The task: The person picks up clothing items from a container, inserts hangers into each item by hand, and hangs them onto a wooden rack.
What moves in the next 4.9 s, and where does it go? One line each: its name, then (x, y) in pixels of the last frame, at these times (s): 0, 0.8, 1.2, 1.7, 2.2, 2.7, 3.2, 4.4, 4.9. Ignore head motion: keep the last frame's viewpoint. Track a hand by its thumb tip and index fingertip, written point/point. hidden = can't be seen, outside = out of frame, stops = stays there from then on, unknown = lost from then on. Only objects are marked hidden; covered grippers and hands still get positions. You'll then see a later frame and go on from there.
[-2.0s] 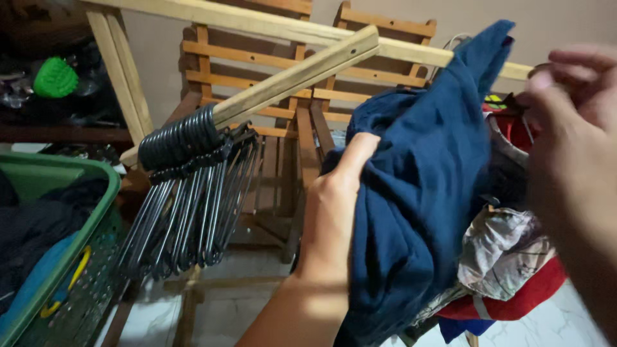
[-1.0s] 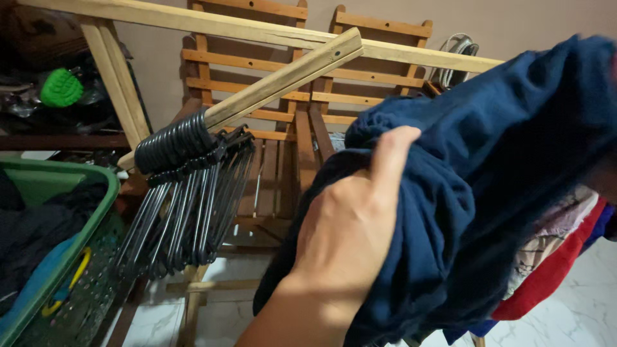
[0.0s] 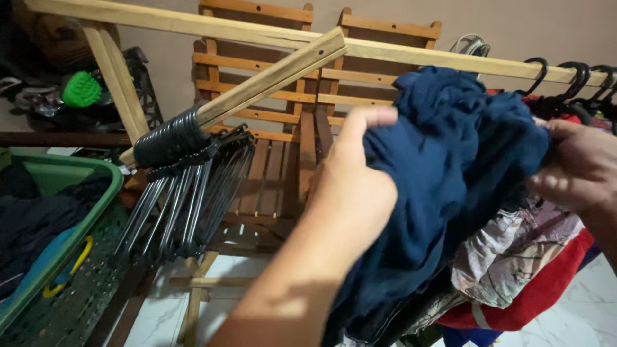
navy blue shirt: (439, 193) (443, 215) (438, 220) (487, 228) (448, 210) (404, 159) (402, 188) (411, 211) (393, 196)
black plastic hanger: hidden (552, 109) (600, 104) (599, 97) (463, 47) outside (354, 30) (402, 54) (401, 66)
left hand: (387, 153)/(390, 107) (416, 163)/(417, 106) (319, 192)/(339, 179) (397, 167)/(392, 106) (400, 145)/(379, 138) (303, 106)/(290, 108) (319, 123)/(301, 128) (348, 141)/(321, 148) (339, 146)/(317, 143)
right hand: (532, 117)/(516, 123) (471, 159)/(489, 123) (529, 137)/(540, 107) (558, 186)/(518, 131) (507, 126)/(534, 82) (556, 100)/(528, 104) (549, 101)/(524, 116) (572, 118)/(555, 141) (410, 246)/(427, 256)

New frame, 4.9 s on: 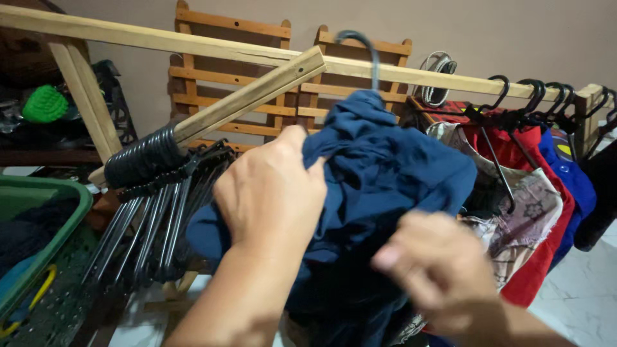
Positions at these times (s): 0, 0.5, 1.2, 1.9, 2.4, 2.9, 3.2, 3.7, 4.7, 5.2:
navy blue shirt: (371, 202) (367, 212) (371, 162) (371, 180) (336, 213) (339, 195) (358, 179) (377, 157) (358, 196) (377, 206)
black plastic hanger: (374, 82) (425, 72) (472, 57) (484, 74) (386, 143) (430, 103) (482, 86) (486, 77) (499, 99) (476, 86)
left hand: (319, 156)/(299, 152) (333, 151)/(315, 135) (458, 222)/(452, 203) (276, 67)/(271, 69) (280, 49)/(303, 33) (275, 41)/(280, 54) (473, 206)/(470, 210) (433, 183)/(421, 193) (187, 11)/(187, 21) (361, 115)/(331, 126)
right hand: (388, 249)/(404, 259) (440, 154)/(445, 152) (479, 126)/(467, 127) (486, 143)/(472, 141) (413, 202)/(408, 182) (435, 177)/(433, 164) (480, 150)/(481, 146) (488, 132)/(487, 124) (503, 160)/(490, 146) (482, 156)/(459, 147)

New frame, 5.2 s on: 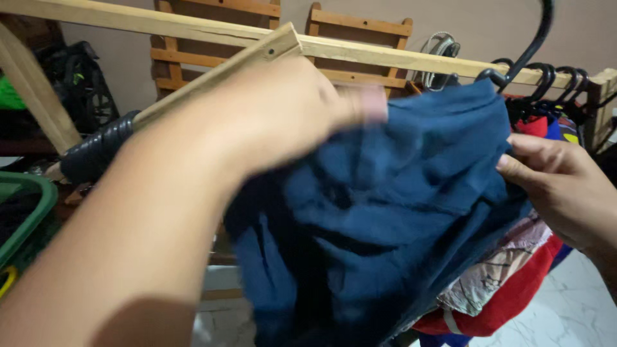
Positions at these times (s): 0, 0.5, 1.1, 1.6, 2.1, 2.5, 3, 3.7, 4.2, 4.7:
navy blue shirt: (376, 212) (394, 199) (362, 200) (384, 219) (363, 200) (354, 212) (362, 221) (386, 226) (394, 228) (390, 237)
black plastic hanger: (487, 82) (370, 64) (438, 48) (434, 43) (430, 38) (453, 49) (448, 80) (421, 100) (420, 97) (459, 85)
left hand: (360, 114)/(327, 125) (302, 84)/(283, 96) (331, 85)/(313, 76) (331, 131)/(310, 134) (320, 81)/(298, 65) (333, 85)/(316, 74) (332, 89)/(322, 87) (254, 72)/(246, 40) (296, 62)/(272, 43) (362, 115)/(348, 113)
right hand: (490, 159)/(465, 148) (518, 138)/(501, 141) (513, 142)/(511, 123) (559, 103)/(556, 115) (511, 132)/(507, 138) (530, 116)/(534, 105) (498, 143)/(481, 152) (498, 145)/(491, 150) (501, 147)/(494, 146) (541, 128)/(525, 137)

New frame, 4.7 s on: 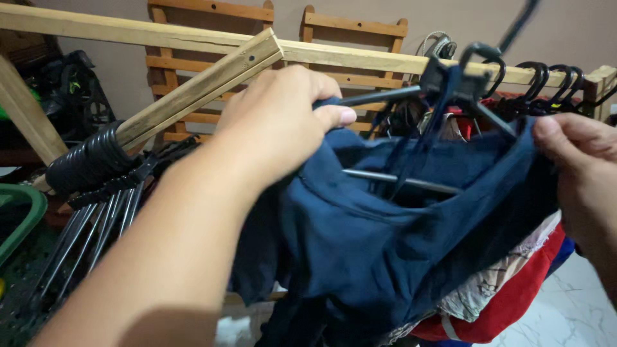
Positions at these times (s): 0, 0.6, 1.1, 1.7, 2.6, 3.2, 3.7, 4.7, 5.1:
navy blue shirt: (386, 236) (352, 214) (378, 228) (336, 232) (375, 206) (364, 213) (364, 226) (351, 234) (352, 238)
black plastic hanger: (451, 82) (431, 30) (440, 91) (393, 97) (430, 57) (456, 84) (395, 89) (408, 91) (440, 82)
left hand: (353, 114)/(339, 112) (325, 55)/(315, 53) (363, 86)/(359, 100) (305, 108)/(297, 116) (334, 58)/(330, 67) (351, 66)/(348, 80) (319, 103)/(320, 116) (306, 50)/(316, 58) (296, 74)/(287, 92)
right hand: (537, 124)/(521, 133) (566, 90)/(539, 100) (460, 101)/(461, 100) (497, 120)/(475, 122) (495, 143)/(493, 128) (462, 173)/(455, 151) (486, 165)/(478, 143) (471, 155)/(466, 150) (495, 149)/(485, 151)

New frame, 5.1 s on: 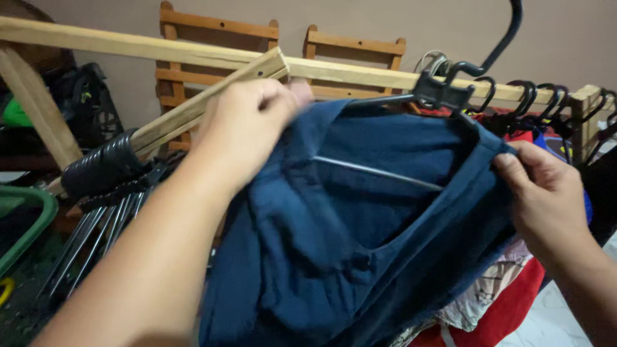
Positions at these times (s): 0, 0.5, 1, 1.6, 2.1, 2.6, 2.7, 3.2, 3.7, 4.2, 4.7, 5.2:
navy blue shirt: (357, 246) (358, 254) (375, 237) (380, 249) (406, 242) (414, 240) (425, 244) (356, 199) (394, 235) (393, 237) (354, 212) (346, 210)
black plastic hanger: (442, 93) (401, 148) (452, 68) (433, 86) (482, 97) (477, 89) (457, 100) (405, 98) (396, 97) (407, 109) (411, 112) (410, 114)
left hand: (301, 88)/(293, 104) (322, 77)/(311, 83) (346, 95)/(328, 101) (358, 79)/(342, 87) (337, 265)/(320, 247) (320, 200)/(279, 156) (357, 195)/(339, 170) (483, 157)/(438, 149) (436, 128)/(430, 126) (425, 140)/(427, 145) (445, 169)/(387, 141) (430, 166)/(408, 157)
right hand: (496, 159)/(487, 161) (489, 175)/(483, 172) (535, 142)/(521, 142) (505, 168)/(501, 164) (546, 164)/(538, 173) (557, 156)/(547, 158) (539, 161)/(535, 163) (485, 173)/(467, 166) (441, 184)/(444, 126) (419, 193)/(427, 137) (485, 179)/(494, 153) (468, 195)/(468, 164)

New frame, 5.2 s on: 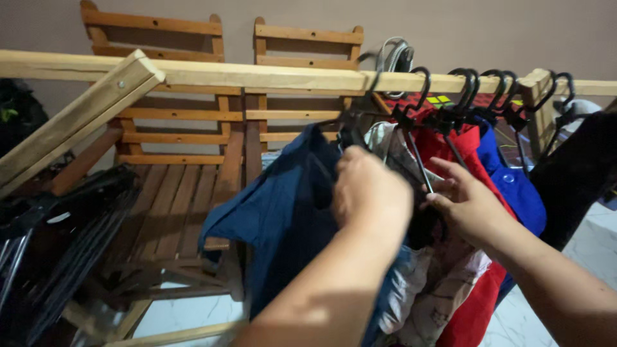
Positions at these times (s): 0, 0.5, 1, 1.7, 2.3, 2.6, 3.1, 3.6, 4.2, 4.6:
navy blue shirt: (294, 227) (334, 235) (347, 243) (353, 208) (363, 210) (355, 209) (352, 207) (338, 208) (361, 260) (361, 260)
black plastic hanger: (355, 118) (395, 113) (357, 122) (404, 120) (414, 115) (403, 121) (411, 120) (401, 122) (399, 128) hidden
left hand: (379, 173)/(357, 164) (448, 176)/(436, 174) (384, 156)/(378, 155) (422, 157)/(400, 146) (439, 173)/(419, 172) (433, 176)/(416, 177) (440, 174)/(427, 182) (436, 187)/(397, 170) (333, 201)/(330, 197) (255, 207)/(255, 199)
right hand: (425, 198)/(425, 164) (417, 201)/(417, 171) (408, 199)/(396, 175) (443, 196)/(431, 174) (455, 195)/(456, 163) (457, 182)/(465, 185) (440, 183)/(438, 162) (447, 206)/(441, 164) (345, 205)/(337, 197) (257, 221)/(248, 204)

